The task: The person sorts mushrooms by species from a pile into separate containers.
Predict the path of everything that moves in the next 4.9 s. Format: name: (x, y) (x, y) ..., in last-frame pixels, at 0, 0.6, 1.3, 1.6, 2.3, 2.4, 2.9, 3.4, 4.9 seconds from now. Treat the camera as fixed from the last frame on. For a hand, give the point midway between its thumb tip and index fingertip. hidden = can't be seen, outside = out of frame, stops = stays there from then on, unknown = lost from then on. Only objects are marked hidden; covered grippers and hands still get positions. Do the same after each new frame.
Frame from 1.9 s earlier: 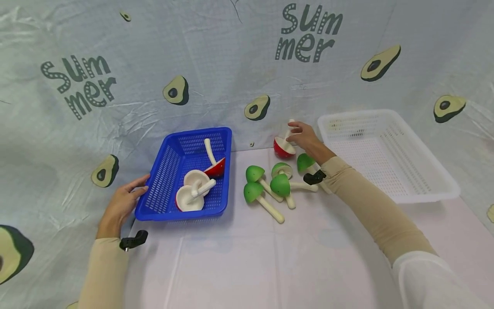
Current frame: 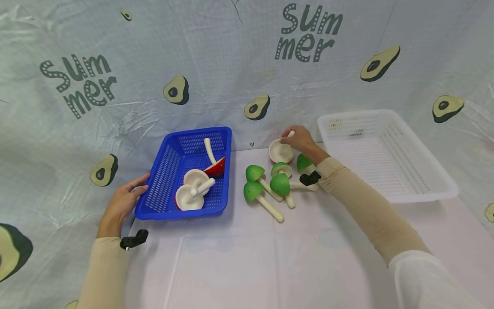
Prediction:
red-capped toy mushroom: (283, 148) (285, 153) (286, 151) (283, 145) (270, 138) (267, 138) (253, 136) (236, 137) (202, 148)
right hand: (278, 139) (286, 156) (289, 149) (284, 141) (273, 134) (271, 134) (259, 133) (241, 133) (205, 143)

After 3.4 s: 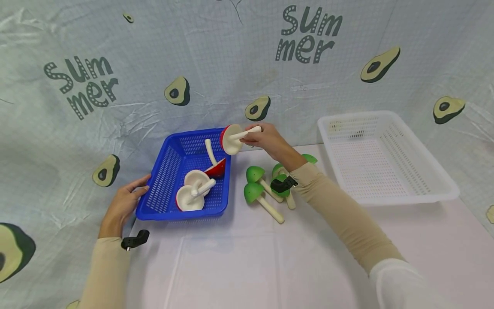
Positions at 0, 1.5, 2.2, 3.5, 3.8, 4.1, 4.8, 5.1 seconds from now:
red-capped toy mushroom: (236, 137) (203, 148) (197, 153) (197, 161) stops
left hand: (146, 180) (146, 180) (146, 180) (146, 181) (145, 177) (149, 167) (194, 164) (211, 170)
right hand: (241, 133) (206, 144) (197, 149) (225, 151) (238, 150) (259, 153) (340, 156) (374, 161)

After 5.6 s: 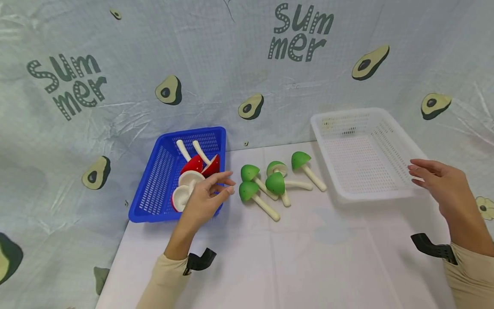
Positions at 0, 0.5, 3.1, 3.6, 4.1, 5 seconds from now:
green-capped toy mushroom: (256, 198) (256, 198) (254, 200) (258, 186) (266, 179) (298, 166)
left hand: (230, 181) (249, 200) (258, 205) (257, 194) (262, 187) (297, 175)
right hand: (404, 163) (442, 168) (430, 172) stops

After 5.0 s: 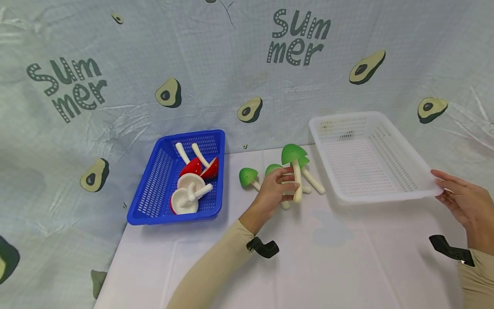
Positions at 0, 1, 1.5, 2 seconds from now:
green-capped toy mushroom: (296, 168) (328, 153) (337, 150) (347, 176)
left hand: (295, 177) (327, 162) (337, 159) (340, 164)

